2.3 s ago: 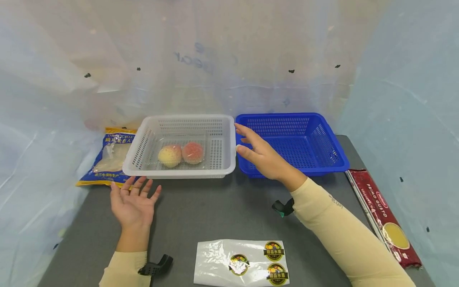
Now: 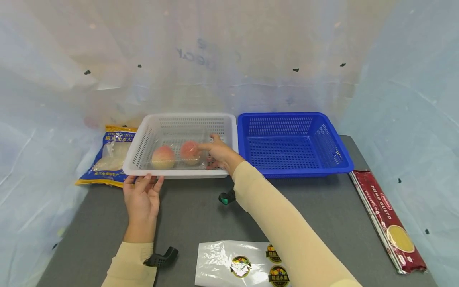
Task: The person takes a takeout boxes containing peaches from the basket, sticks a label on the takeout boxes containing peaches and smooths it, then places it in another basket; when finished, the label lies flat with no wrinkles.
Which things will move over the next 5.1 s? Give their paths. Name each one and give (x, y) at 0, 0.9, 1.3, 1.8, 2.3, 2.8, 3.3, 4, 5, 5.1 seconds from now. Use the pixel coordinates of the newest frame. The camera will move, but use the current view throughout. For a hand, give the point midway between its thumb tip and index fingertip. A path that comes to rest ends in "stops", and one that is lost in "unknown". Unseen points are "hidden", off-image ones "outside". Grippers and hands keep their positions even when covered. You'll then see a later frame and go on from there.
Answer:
clear plastic box of two peaches: (179, 151) (176, 139) (173, 133) (178, 133) (192, 153) (216, 182) (242, 220) (254, 211) stops
left hand: (138, 171) (138, 171) (138, 171) (138, 171) (139, 172) (138, 172) (139, 172) (138, 171) (169, 189) (181, 203)
right hand: (199, 140) (201, 131) (205, 127) (215, 128) (233, 144) (255, 172) (276, 202) (281, 201) stops

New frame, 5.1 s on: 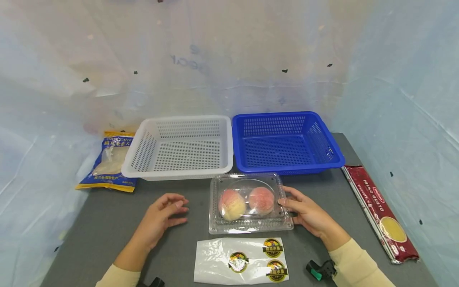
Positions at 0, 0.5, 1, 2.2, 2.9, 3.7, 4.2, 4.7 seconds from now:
white sticker backing sheet: (241, 260) (241, 260) (245, 268) (241, 178) (243, 163) (245, 166) (246, 167) (253, 172)
round black and gold fruit label: (238, 261) (239, 262) (242, 269) (240, 180) (244, 164) (246, 168) (247, 171) (251, 169)
left hand: (179, 202) (207, 263) (212, 268) (200, 173) (204, 162) (207, 165) (209, 165) (214, 170)
right hand: (277, 195) (287, 186) (303, 173) (286, 144) (257, 160) (250, 168) (252, 169) (257, 166)

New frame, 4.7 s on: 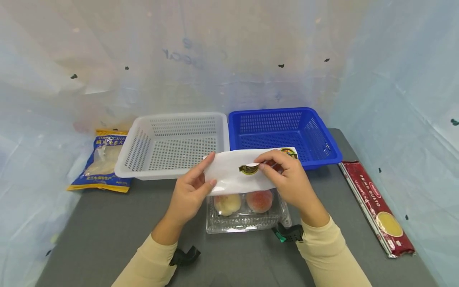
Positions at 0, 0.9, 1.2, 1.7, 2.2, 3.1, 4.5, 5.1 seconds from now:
white sticker backing sheet: (251, 171) (255, 237) (253, 250) (250, 264) stops
round black and gold fruit label: (249, 168) (268, 171) (265, 177) (253, 192) (247, 195) (245, 190) (245, 195) (245, 195)
left hand: (211, 170) (215, 227) (216, 242) (213, 263) (210, 255) (238, 193) (238, 198) (240, 204)
right hand: (256, 165) (274, 173) (270, 179) (255, 191) (248, 195) (248, 190) (247, 196) (245, 200)

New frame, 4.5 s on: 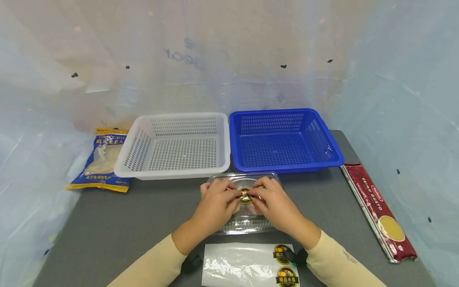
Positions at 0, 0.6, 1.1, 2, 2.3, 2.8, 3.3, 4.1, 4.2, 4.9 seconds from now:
left hand: (239, 199) (240, 205) (236, 220) (234, 219) (233, 221) (230, 221) (210, 191) (202, 188) (205, 190) (214, 196)
right hand: (248, 198) (245, 202) (248, 214) (250, 218) (251, 218) (254, 218) (278, 187) (348, 167) (350, 169) (346, 168)

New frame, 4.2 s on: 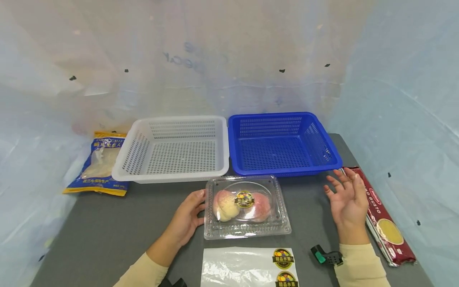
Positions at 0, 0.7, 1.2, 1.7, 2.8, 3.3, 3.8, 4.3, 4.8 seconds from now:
clear plastic box of two peaches: (245, 206) (251, 209) (252, 210) (258, 215) (273, 187) (272, 158) (273, 141) (279, 141) (280, 140)
round black and gold fruit label: (244, 199) (250, 201) (251, 203) (255, 208) (268, 178) (269, 150) (272, 133) (282, 134) (282, 133)
left hand: (204, 193) (213, 199) (219, 206) (220, 211) (233, 182) (234, 154) (240, 135) (250, 130) (253, 129)
right hand: (348, 172) (345, 171) (331, 172) (326, 168) stops

